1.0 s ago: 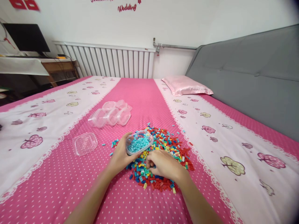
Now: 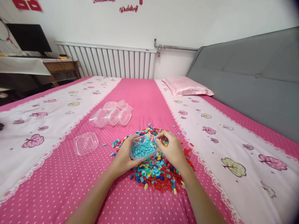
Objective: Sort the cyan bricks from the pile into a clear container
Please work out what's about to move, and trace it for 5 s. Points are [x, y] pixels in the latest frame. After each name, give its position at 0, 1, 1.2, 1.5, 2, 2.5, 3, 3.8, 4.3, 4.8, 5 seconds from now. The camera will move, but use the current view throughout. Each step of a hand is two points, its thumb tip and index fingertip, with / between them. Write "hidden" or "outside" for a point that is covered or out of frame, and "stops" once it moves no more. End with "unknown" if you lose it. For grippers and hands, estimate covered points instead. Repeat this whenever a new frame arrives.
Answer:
clear plastic container of cyan bricks: [143, 147] [147, 155] [147, 155] [147, 153] [146, 152] [138, 141] stops
left hand: [145, 158]/[139, 137] [149, 167]/[145, 141] [149, 166]/[145, 141] [147, 163]/[143, 139] [147, 163]/[142, 139] [139, 149]/[131, 133] stops
right hand: [157, 140]/[155, 140] [155, 146]/[152, 148] [156, 146]/[153, 147] [156, 143]/[153, 146] [157, 138]/[155, 143] [160, 142]/[157, 145] [157, 155]/[154, 151] [155, 150]/[152, 151] [145, 162]/[143, 158] [147, 159]/[144, 158] [160, 147]/[158, 149]

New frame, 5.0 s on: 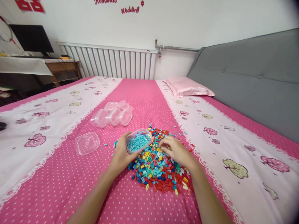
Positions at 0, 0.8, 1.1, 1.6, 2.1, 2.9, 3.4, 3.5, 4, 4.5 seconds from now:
right hand: [162, 148]/[159, 149] [163, 165]/[158, 160] [162, 167]/[156, 162] [161, 163]/[157, 165] [160, 152]/[157, 155] [158, 148]/[158, 152] [161, 153]/[157, 152] [163, 154]/[156, 153] [164, 157]/[159, 157] [162, 151]/[157, 150]

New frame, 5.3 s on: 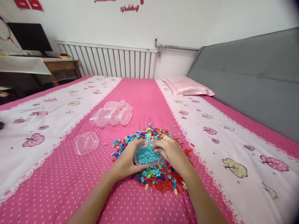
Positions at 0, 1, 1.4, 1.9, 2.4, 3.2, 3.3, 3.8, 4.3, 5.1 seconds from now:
clear plastic container of cyan bricks: [148, 154] [150, 154] [149, 153] [147, 154] [144, 146] stops
left hand: [149, 165]/[146, 142] [148, 165]/[145, 141] [148, 164]/[145, 141] [150, 166]/[145, 141] [144, 156]/[137, 136] [143, 152]/[135, 134] [143, 152]/[136, 135] stops
right hand: [155, 150]/[152, 151] [175, 129]/[169, 137] [157, 139]/[156, 139] [151, 152]/[150, 154] [171, 132]/[170, 134] [163, 155]/[158, 154] stops

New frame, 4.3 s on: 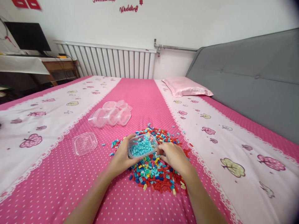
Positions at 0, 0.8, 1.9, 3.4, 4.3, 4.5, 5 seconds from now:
clear plastic container of cyan bricks: [143, 146] [141, 146] [143, 150] [145, 154] [146, 155] [145, 151] [141, 144]
left hand: [142, 156]/[136, 137] [142, 155]/[135, 136] [144, 160]/[140, 138] [147, 164]/[143, 140] [148, 166]/[143, 141] [145, 161]/[140, 138] [141, 154]/[134, 135]
right hand: [163, 158]/[158, 157] [162, 156]/[158, 155] [154, 143]/[151, 143] [149, 148]/[148, 146] [150, 146]/[146, 148] [168, 133]/[164, 133] [164, 150]/[164, 151]

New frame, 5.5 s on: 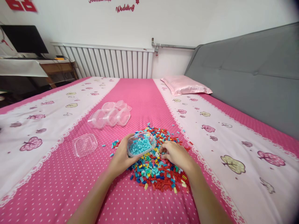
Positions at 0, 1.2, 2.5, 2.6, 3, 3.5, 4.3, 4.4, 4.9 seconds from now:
clear plastic container of cyan bricks: [142, 144] [142, 144] [146, 154] [146, 154] stops
left hand: [141, 153]/[135, 136] [141, 153]/[135, 136] [150, 166]/[144, 142] stops
right hand: [164, 156]/[161, 154] [164, 155]/[160, 156] [154, 151]/[155, 157] [153, 152]/[154, 158] [143, 154]/[141, 155] [145, 151]/[141, 152] [146, 150]/[142, 151] [144, 151]/[140, 154] [144, 152]/[139, 154]

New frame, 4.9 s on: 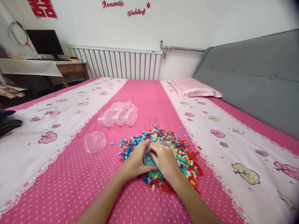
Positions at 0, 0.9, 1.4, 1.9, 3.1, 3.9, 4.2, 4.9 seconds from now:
clear plastic container of cyan bricks: [156, 156] [155, 156] [153, 156] [154, 155] [139, 141] [141, 137] stops
left hand: [158, 168]/[154, 142] [158, 168]/[154, 142] [157, 168]/[152, 142] [156, 167]/[150, 140] [141, 145]/[133, 130] stops
right hand: [152, 152]/[147, 154] [151, 149]/[147, 153] [151, 150]/[147, 151] [158, 144]/[154, 146] [168, 141]/[162, 140] [152, 150]/[148, 150] [151, 151]/[148, 151] [152, 152]/[149, 152]

